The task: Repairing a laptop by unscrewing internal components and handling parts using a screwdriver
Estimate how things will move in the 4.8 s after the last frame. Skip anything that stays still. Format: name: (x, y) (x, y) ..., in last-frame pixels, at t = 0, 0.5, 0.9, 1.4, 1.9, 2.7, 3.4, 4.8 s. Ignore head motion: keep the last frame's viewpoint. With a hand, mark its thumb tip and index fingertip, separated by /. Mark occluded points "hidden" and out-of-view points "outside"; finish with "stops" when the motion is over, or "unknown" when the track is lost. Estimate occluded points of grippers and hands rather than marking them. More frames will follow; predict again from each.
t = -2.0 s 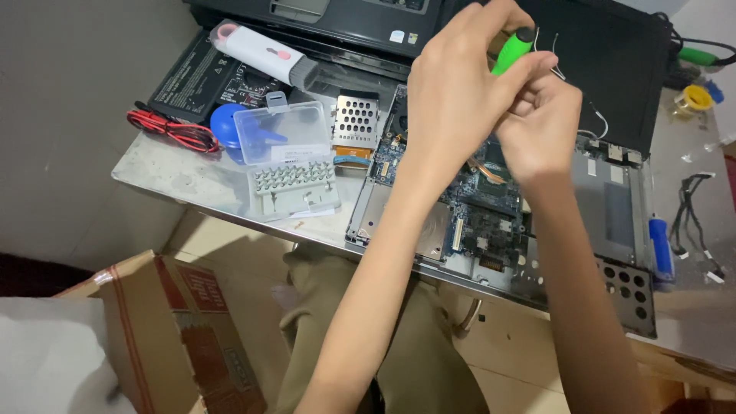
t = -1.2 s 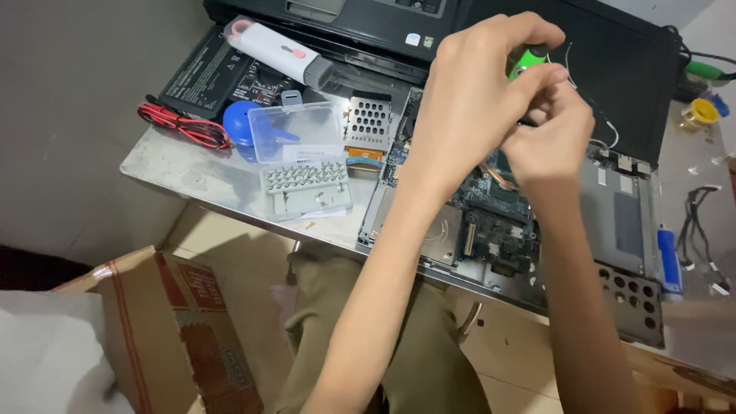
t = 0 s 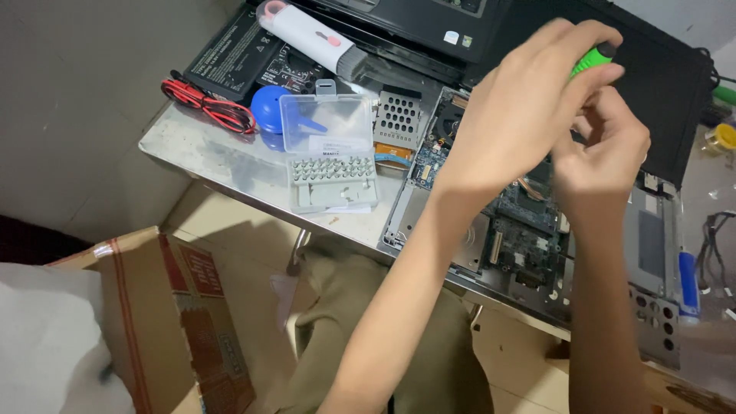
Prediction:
green-handled screwdriver: (587, 63) (580, 80) (583, 70) (584, 75) (578, 78) (587, 83) (580, 80) (595, 82)
left hand: (602, 75)/(609, 44) (605, 93)/(588, 59) (592, 85)/(644, 10) (604, 94)/(613, 51) (580, 97)/(587, 68) (596, 103)/(643, 58) (605, 94)/(609, 46) (635, 90)/(626, 46)
right hand: (549, 115)/(555, 94) (542, 121)/(558, 96) (549, 116)/(549, 101) (537, 120)/(550, 98) (525, 135)/(539, 102) (542, 140)/(539, 127) (535, 131)/(545, 111) (560, 109)/(572, 90)

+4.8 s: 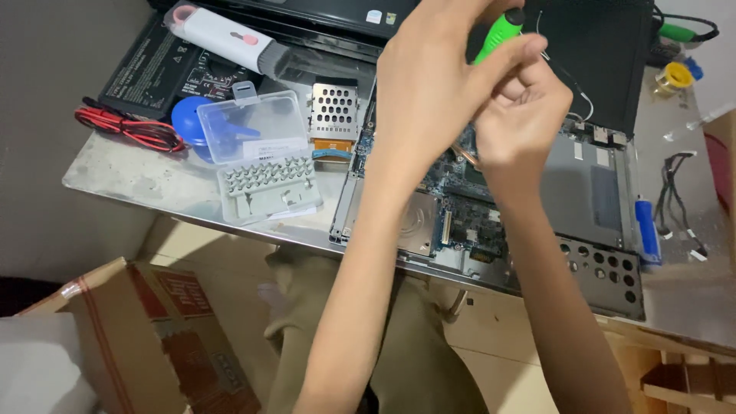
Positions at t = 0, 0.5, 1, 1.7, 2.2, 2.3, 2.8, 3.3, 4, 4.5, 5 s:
green-handled screwdriver: (493, 43) (478, 61) (491, 47) (474, 41) (484, 19) (489, 39) (480, 63) (492, 38) (481, 44) (453, 37) (475, 35)
left hand: (526, 45)/outside (487, 50)/(530, 14) (523, 54)/(524, 9) (502, 26)/outside (517, 12)/outside (511, 2)/outside (501, 39)/(532, 23) (535, 43)/(531, 21) (524, 46)/(515, 24) (499, 38)/outside (490, 46)/(494, 10)
right hand: (472, 76)/(479, 54) (456, 86)/(447, 68) (476, 70)/(480, 53) (452, 82)/(471, 46) (473, 61)/(476, 48) (459, 68)/(471, 46) (455, 81)/(469, 56) (455, 91)/(476, 70) (449, 95)/(450, 73) (445, 83)/(439, 62) (455, 85)/(447, 66)

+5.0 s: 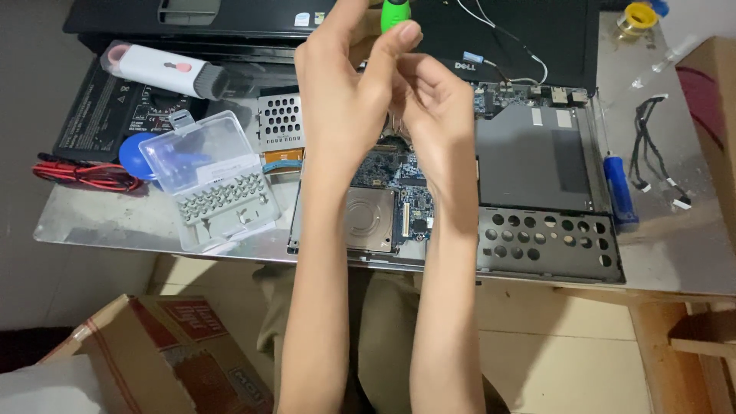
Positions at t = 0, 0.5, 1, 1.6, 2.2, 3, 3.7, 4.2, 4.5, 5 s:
green-handled screwdriver: (393, 23) (377, 42) (387, 37) (264, 44) (266, 50) (373, 59) (374, 42) (384, 31) (400, 21) (405, 26)
left hand: (406, 34)/outside (422, 33)/(383, 19) (408, 45)/(380, 22) (241, 12)/(211, 1) (244, 22)/(228, 24) (364, 38)/(357, 18) (373, 48)/outside (386, 36)/outside (400, 39)/outside (404, 33)/outside
right hand: (389, 78)/(379, 59) (383, 106)/(383, 99) (402, 113)/(380, 95) (387, 131)/(391, 131) (389, 122)/(389, 120) (395, 116)/(397, 124) (391, 121)/(385, 112) (390, 123)/(387, 109) (400, 118)/(394, 114) (404, 120)/(397, 112)

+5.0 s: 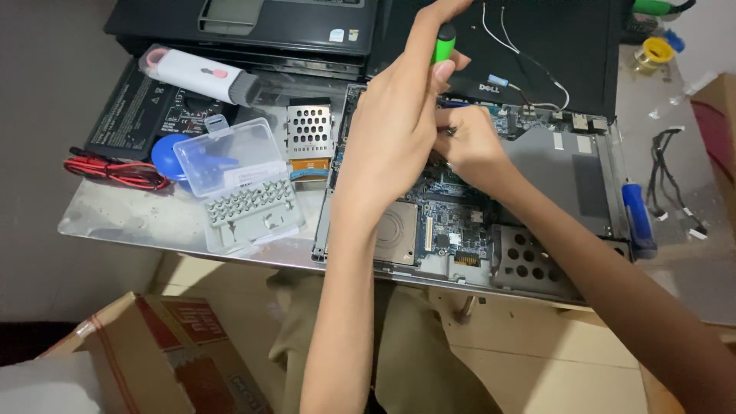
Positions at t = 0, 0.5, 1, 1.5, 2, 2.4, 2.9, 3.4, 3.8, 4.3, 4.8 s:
green-handled screwdriver: (442, 53) (436, 55) (439, 53) (408, 60) (455, 48) (435, 66) (417, 65) (410, 73) (394, 54) (396, 51) (406, 53)
left hand: (448, 62)/(457, 1) (447, 64)/(460, 19) (447, 64)/(460, 29) (432, 68)/(407, 26) (452, 65)/(448, 17) (445, 61)/(433, 36) (449, 56)/(416, 36) (411, 48)/(415, 32) (424, 44)/(389, 40) (422, 53)/(416, 43) (432, 46)/(400, 42)
right hand: (428, 140)/(421, 132) (426, 143)/(419, 138) (423, 144)/(416, 135) (405, 146)/(410, 136) (426, 137)/(423, 129) (426, 143)/(408, 129) (409, 146)/(404, 129) (417, 141)/(396, 129) (412, 142)/(404, 138) (409, 138)/(405, 125) (420, 147)/(401, 131)

